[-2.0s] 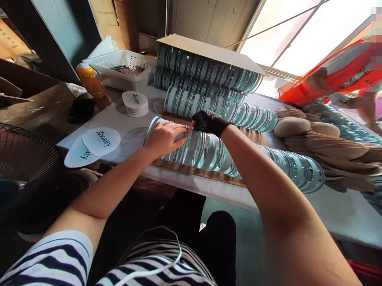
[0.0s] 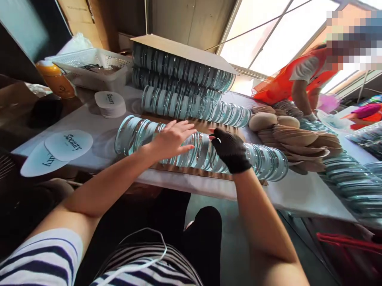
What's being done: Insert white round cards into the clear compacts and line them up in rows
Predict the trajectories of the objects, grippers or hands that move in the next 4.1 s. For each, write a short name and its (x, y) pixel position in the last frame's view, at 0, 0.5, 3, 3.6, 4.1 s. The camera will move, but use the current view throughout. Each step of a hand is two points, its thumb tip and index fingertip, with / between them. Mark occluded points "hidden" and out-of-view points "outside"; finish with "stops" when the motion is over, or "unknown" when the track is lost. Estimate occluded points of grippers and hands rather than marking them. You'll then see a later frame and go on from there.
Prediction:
small orange cutter: (211, 137) (199, 130) (197, 128) (205, 129) (212, 130)
left hand: (191, 147)/(194, 132) (197, 151)/(199, 136) (198, 152)/(199, 132) (199, 149)/(200, 132) (212, 154)/(214, 136)
right hand: (209, 139)/(206, 134) (204, 134)/(198, 135) (200, 130)/(197, 130) (196, 172)/(192, 171) (217, 132)/(210, 132)

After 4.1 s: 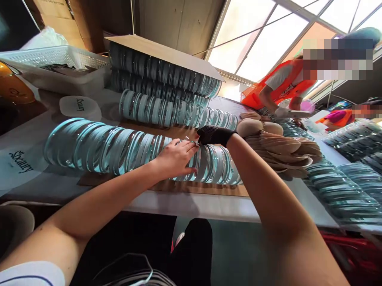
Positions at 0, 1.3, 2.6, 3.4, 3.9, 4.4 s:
small orange cutter: (197, 140) (210, 142) (224, 146) (233, 191) (244, 178) (255, 165)
left hand: (196, 169)/(198, 148) (210, 172)/(213, 151) (225, 177)/(228, 154) (233, 176)/(232, 154) (242, 182)/(251, 168) (239, 180)/(244, 161)
right hand: (202, 142)/(196, 141) (215, 146)/(209, 145) (229, 149)/(223, 146) (234, 189)/(231, 186) unknown

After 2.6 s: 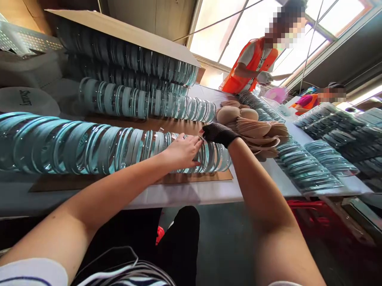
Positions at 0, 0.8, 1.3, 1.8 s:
small orange cutter: (202, 133) (211, 175) (220, 162) (229, 148)
left hand: (201, 162)/(203, 140) (207, 161)/(207, 140) (217, 165)/(226, 151) (215, 164)/(219, 146)
right hand: (207, 135)/(201, 133) (211, 173)/(208, 171) unknown

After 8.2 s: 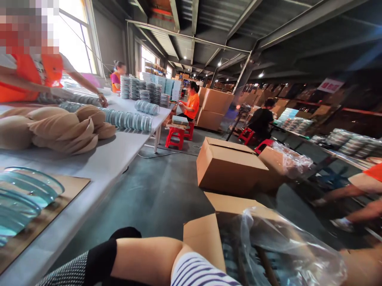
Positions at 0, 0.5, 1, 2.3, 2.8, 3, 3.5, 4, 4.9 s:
white round card: hidden hidden hidden hidden hidden hidden (92, 178) (43, 171) hidden

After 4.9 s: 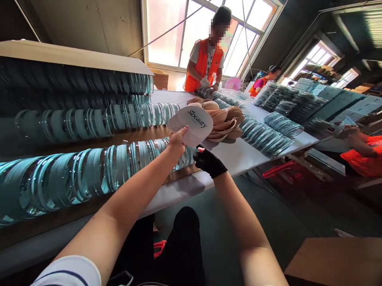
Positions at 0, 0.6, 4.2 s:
left hand: (187, 126)/(182, 119) (182, 123)/(182, 119) (195, 127)/(193, 121)
right hand: (196, 150)/(193, 150) (187, 146)/(188, 146) (187, 150)/(188, 156)

